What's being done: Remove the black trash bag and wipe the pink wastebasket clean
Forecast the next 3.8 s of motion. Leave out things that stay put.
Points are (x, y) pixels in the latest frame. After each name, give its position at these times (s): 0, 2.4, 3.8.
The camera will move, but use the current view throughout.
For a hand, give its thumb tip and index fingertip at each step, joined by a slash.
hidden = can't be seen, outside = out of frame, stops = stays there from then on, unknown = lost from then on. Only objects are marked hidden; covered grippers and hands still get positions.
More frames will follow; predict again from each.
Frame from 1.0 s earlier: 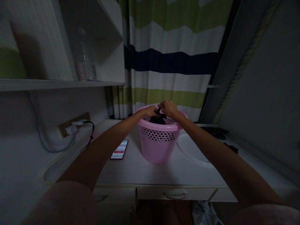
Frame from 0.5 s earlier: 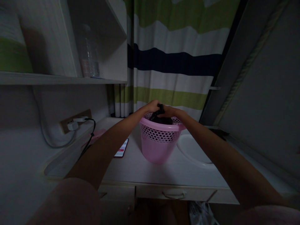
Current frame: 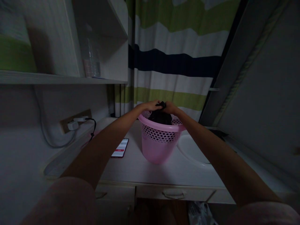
black trash bag: (160, 116) (129, 105) (122, 124)
left hand: (161, 108)/(162, 105) (130, 89)/(131, 90) (125, 107)/(127, 104)

